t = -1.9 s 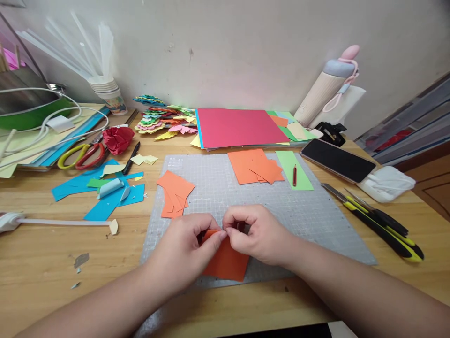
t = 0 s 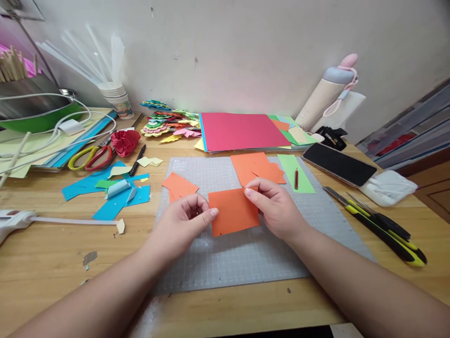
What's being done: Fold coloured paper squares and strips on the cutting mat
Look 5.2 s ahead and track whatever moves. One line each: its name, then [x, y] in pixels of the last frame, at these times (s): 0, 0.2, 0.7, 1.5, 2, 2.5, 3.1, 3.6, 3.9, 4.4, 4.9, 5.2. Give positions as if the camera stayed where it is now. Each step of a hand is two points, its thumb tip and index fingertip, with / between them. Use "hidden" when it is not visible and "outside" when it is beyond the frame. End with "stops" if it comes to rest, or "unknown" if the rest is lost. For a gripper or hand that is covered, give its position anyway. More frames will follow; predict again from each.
orange paper sheet: [233, 211] [229, 210] [225, 208] [222, 221] [225, 228] [229, 240] [225, 231] [223, 218] [225, 259] [235, 247] [243, 221] [233, 224]
left hand: [218, 207]/[208, 214] [216, 204]/[207, 205] [207, 204]/[207, 203] [218, 203]/[220, 198] [215, 205]/[215, 200] [225, 233]/[227, 223] [221, 221]/[215, 236] [209, 204]/[202, 216] [220, 228]/[218, 236] [210, 231]/[208, 236] [216, 217]/[218, 198] [212, 207]/[214, 209]
right hand: [248, 189]/[250, 198] [246, 190]/[242, 198] [238, 199]/[237, 200] [234, 206]/[222, 196] [243, 213]/[231, 215] [235, 226]/[235, 232] [251, 217]/[249, 224] [250, 192]/[247, 193] [227, 234]/[238, 241] [236, 217]/[244, 230] [249, 194]/[258, 203] [243, 190]/[238, 208]

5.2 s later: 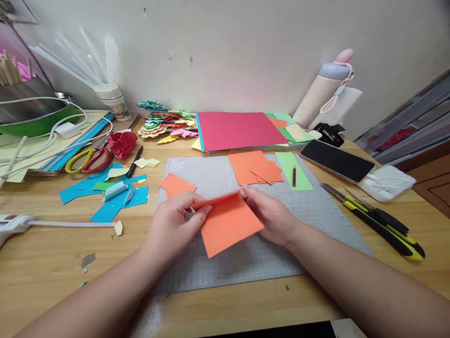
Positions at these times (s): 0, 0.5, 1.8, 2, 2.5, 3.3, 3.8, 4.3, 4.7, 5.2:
orange paper sheet: [230, 223] [229, 225] [235, 221] [236, 220] [222, 204] [249, 180] [235, 184] [218, 198] [222, 208] [221, 209]
left hand: [208, 207]/[211, 209] [206, 207]/[203, 185] [208, 216]/[222, 200] [210, 216]/[223, 201] [199, 191]/[195, 203] [175, 175]/[173, 195] [215, 206]/[211, 204] [211, 209]/[214, 213] [216, 227]/[212, 235] [214, 218]/[210, 224]
right hand: [239, 189]/[234, 207] [230, 208]/[222, 206] [247, 201]/[248, 201] [246, 200]/[247, 196] [242, 186]/[244, 183] [263, 169]/[258, 181] [231, 198]/[222, 197] [236, 216]/[233, 206] [231, 227]/[237, 233] [232, 217]/[237, 222]

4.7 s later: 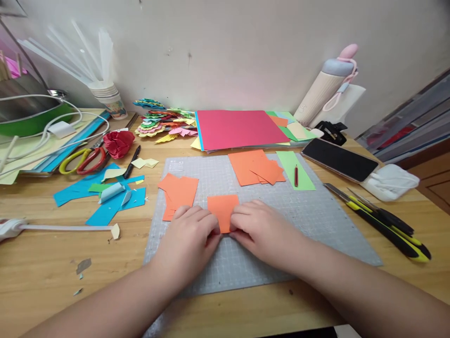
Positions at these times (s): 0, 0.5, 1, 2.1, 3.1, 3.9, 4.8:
left hand: [217, 230]/[213, 238] [214, 221]/[211, 226] [214, 227]/[217, 227] [219, 259]/[219, 231] [197, 261]/[210, 239] [200, 255]/[212, 240] [203, 246]/[211, 237]
right hand: [233, 230]/[238, 236] [233, 219]/[239, 224] [234, 218]/[238, 223] [226, 219]/[233, 227] [226, 220]/[232, 227] [223, 248]/[215, 231] [250, 235]/[259, 253]

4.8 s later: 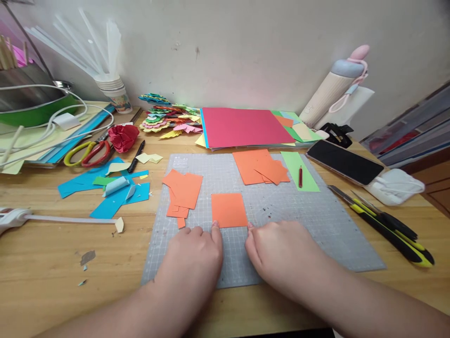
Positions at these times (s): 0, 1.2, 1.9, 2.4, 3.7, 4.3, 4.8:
orange paper sheet: [229, 210] [227, 217] [233, 226] [228, 229] [226, 251] [233, 272] [232, 266]
left hand: [207, 243]/[214, 234] [211, 202]/[215, 201] [221, 212]/[223, 204] [224, 209]/[223, 212] [231, 219]/[224, 232] [241, 236]/[228, 246] [238, 229]/[223, 241]
right hand: [254, 233]/[262, 252] [252, 198]/[248, 192] [236, 205]/[234, 210] [232, 209]/[236, 219] [230, 226]/[240, 236] [237, 236]/[251, 245] [236, 232]/[249, 241]

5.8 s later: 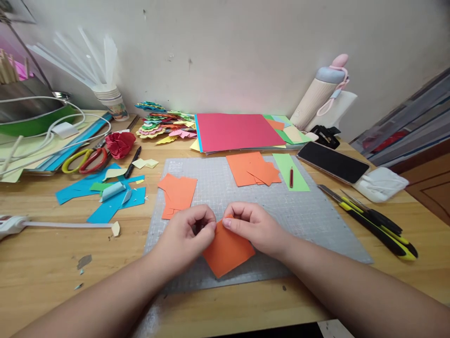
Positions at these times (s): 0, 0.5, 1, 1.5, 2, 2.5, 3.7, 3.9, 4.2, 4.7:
orange paper sheet: [227, 250] [232, 247] [226, 227] [225, 258] [219, 222] [222, 260] [228, 232] [223, 229] [222, 226] [219, 230]
left hand: [216, 225]/[212, 234] [211, 229]/[208, 236] [212, 205]/[209, 208] [221, 233]/[219, 242] [205, 202]/[198, 210] [217, 232]/[215, 239] [211, 212]/[217, 208] [211, 206]/[213, 204] [215, 216]/[220, 204] [218, 220]/[222, 224]
right hand: [221, 222]/[228, 229] [227, 218]/[237, 230] [233, 201]/[240, 211] [229, 236]/[232, 241] [243, 192]/[244, 196] [223, 235]/[231, 243] [225, 214]/[220, 211] [226, 216]/[216, 210] [225, 211]/[220, 210] [224, 219]/[229, 214]

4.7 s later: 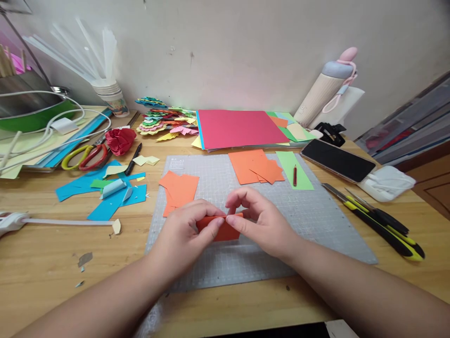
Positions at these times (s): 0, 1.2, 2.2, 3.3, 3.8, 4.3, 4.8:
orange paper sheet: [221, 229] [218, 234] [260, 213] [237, 272] [230, 200] [232, 217] [233, 221]
left hand: [221, 218]/[225, 223] [218, 211]/[209, 223] [208, 222]/[203, 225] [230, 226]/[221, 241] [206, 201]/[205, 201] [212, 210]/[209, 209] [214, 215]/[217, 204]
right hand: [227, 217]/[232, 213] [230, 213]/[233, 218] [260, 193]/[269, 199] [223, 241]/[234, 245] [244, 209]/[239, 216] [242, 188]/[240, 181] [240, 200]/[238, 198]

